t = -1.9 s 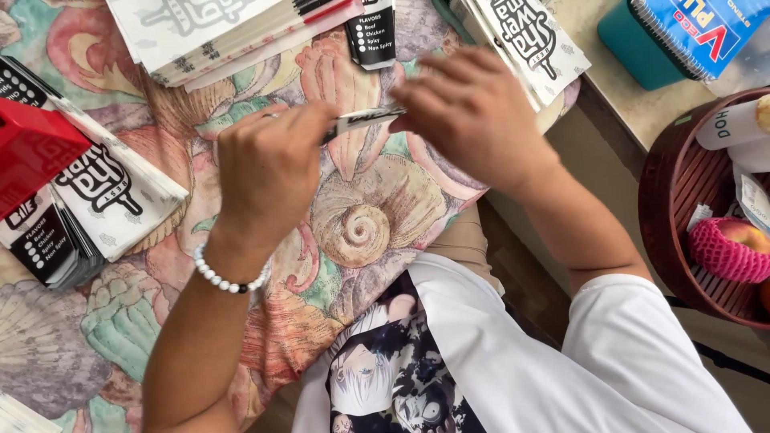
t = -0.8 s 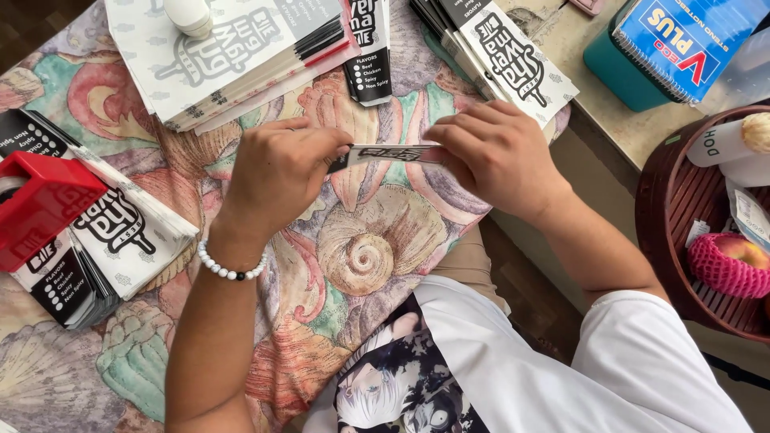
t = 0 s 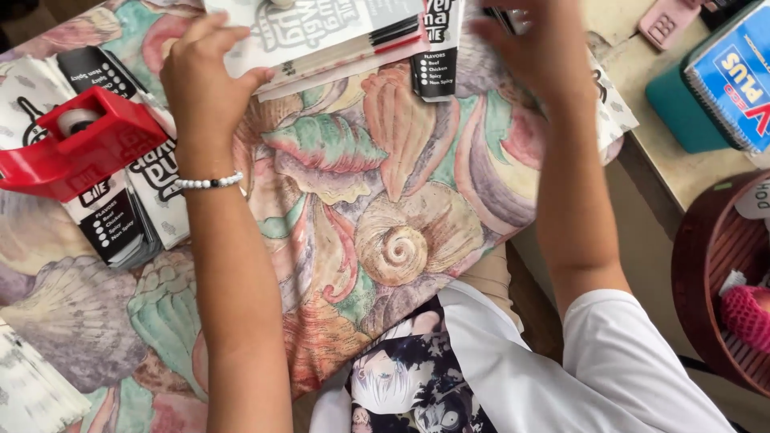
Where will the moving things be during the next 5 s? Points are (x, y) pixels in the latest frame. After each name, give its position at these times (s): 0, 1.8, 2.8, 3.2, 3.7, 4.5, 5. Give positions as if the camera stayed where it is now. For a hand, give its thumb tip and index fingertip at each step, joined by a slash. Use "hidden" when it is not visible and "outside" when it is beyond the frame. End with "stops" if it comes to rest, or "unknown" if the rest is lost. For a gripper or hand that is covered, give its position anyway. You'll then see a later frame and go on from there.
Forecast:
flat printed shawarma wrapper sheet: (315, 24) (315, 24) (367, 94) (385, 141) (410, 150) (406, 159) (407, 162)
small white bottle: (282, 2) outside outside stops
left hand: (272, 71)/(245, 31) outside (267, 135)/(257, 165) (325, 152)/(330, 154) (353, 175)/(350, 168) (343, 162)/(344, 137) (350, 173)/(357, 144)
right hand: (470, 26)/(480, 7) (290, 11)/outside (461, 82)/(455, 64) (464, 146)/(480, 125) (469, 147)/(484, 139) (448, 135)/(460, 106) (446, 98)/(447, 105)

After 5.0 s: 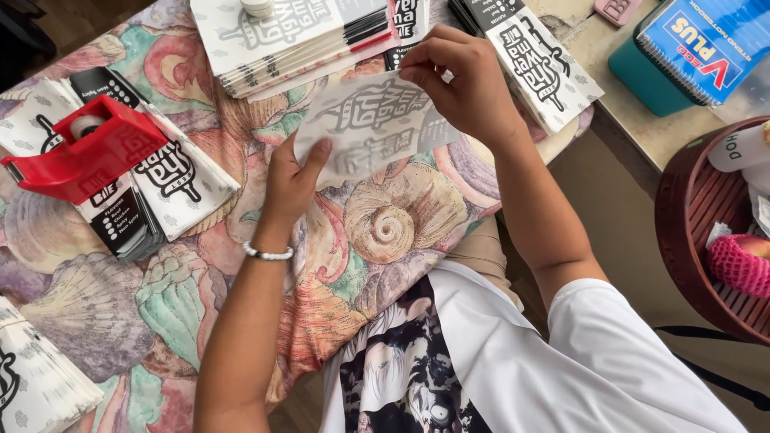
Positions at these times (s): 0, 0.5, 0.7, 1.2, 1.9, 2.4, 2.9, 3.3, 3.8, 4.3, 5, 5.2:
flat printed shawarma wrapper sheet: (375, 126) (393, 211) (391, 214) (391, 214) (396, 217) (396, 217) (393, 218) (394, 217) (402, 214) stops
left hand: (328, 144)/(335, 123) (319, 143)/(315, 137) (326, 161)/(329, 152) (324, 161)/(327, 161) (319, 160)/(326, 162) (326, 166)/(330, 164) (310, 164)/(313, 171) (334, 179)/(344, 157) (339, 187)/(345, 157) (340, 187)/(349, 158) (341, 191)/(367, 159) (349, 190)/(376, 156)
right hand: (402, 65)/(404, 72) (380, 154)/(383, 153) (378, 152)/(381, 152) (373, 153)/(380, 153) (383, 155)/(369, 157) (377, 161)/(371, 163) (378, 161)/(360, 163) (380, 168)/(349, 160) (448, 140)/(427, 144) (448, 150)/(423, 143) (454, 154)/(401, 149) (449, 151)/(399, 149)

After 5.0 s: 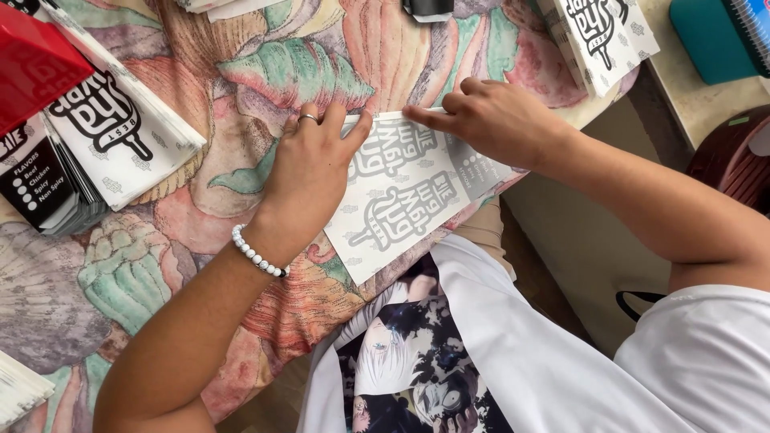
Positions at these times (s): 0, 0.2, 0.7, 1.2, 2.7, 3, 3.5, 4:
left hand: (331, 154)/(364, 114) (340, 153)/(375, 111) (338, 151)/(374, 113) (330, 141)/(357, 118) (331, 148)/(353, 122) (317, 152)/(335, 119) (325, 145)/(349, 120) (327, 145)/(345, 121)
right hand: (470, 116)/(407, 104) (464, 111)/(404, 104) (501, 117)/(485, 105) (419, 133)/(403, 134) (372, 144)/(368, 133) (427, 124)/(427, 122) (376, 145)/(366, 136) (477, 120)/(474, 112)

